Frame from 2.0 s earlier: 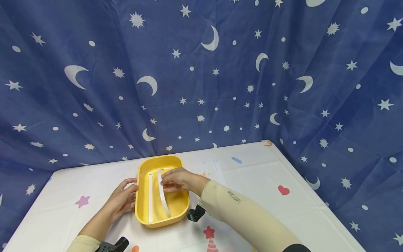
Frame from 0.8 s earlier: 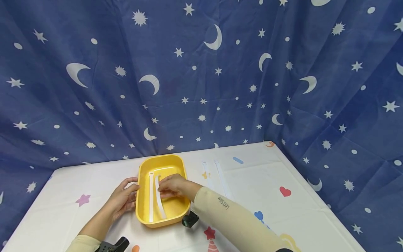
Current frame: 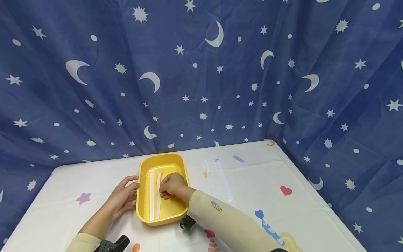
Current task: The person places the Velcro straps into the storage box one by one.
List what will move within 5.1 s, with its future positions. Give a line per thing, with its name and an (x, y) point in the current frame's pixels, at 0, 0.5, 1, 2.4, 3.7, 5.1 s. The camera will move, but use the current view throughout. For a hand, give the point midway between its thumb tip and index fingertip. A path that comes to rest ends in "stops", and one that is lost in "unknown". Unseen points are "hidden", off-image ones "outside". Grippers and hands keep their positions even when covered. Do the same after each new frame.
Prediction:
right hand: (159, 189) (160, 189) (160, 189) (224, 155) (221, 174) (223, 173)

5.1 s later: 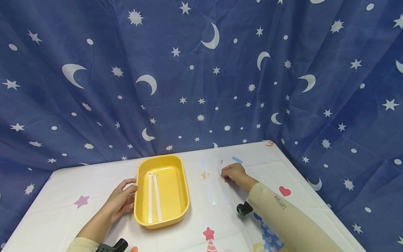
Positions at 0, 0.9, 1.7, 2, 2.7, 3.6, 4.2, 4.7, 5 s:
white Velcro strap: (222, 182) (221, 184) (220, 185) (218, 185) (213, 186) (204, 188) (196, 189) (187, 191) (183, 190)
right hand: (221, 174) (219, 174) (218, 173) (216, 173) (211, 172) (202, 176) (193, 176) (184, 179) (181, 180)

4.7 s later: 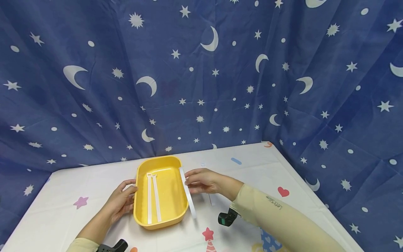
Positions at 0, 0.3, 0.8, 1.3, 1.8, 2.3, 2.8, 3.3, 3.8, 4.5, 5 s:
white Velcro strap: (186, 191) (182, 191) (177, 191) (171, 190) (165, 191) (162, 191) (159, 195) stops
right hand: (184, 180) (180, 180) (174, 181) (169, 180) (163, 180) (161, 181) (158, 185) (160, 187) (161, 187) (162, 187) (168, 173)

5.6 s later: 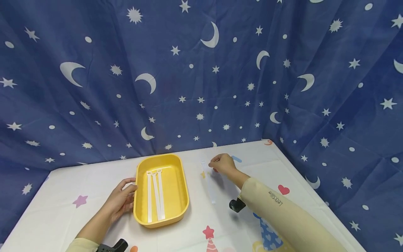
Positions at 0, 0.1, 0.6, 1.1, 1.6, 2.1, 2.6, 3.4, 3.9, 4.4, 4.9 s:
right hand: (210, 164) (209, 167) (207, 176) (208, 177) (208, 177) (208, 176) (208, 176) (206, 175) (205, 173) (204, 172) (203, 169)

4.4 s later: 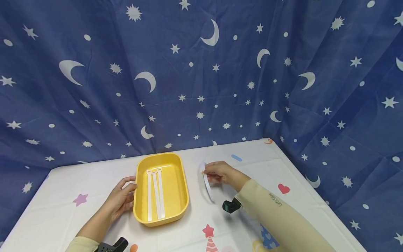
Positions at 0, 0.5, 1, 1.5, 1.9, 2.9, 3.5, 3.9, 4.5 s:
white Velcro strap: (206, 181) (205, 180) (195, 180) (184, 183) (176, 185) (164, 189) (164, 191) (165, 192) hidden
right hand: (204, 170) (203, 168) (193, 170) (183, 171) (175, 174) (163, 181) (167, 183) (167, 184) unknown

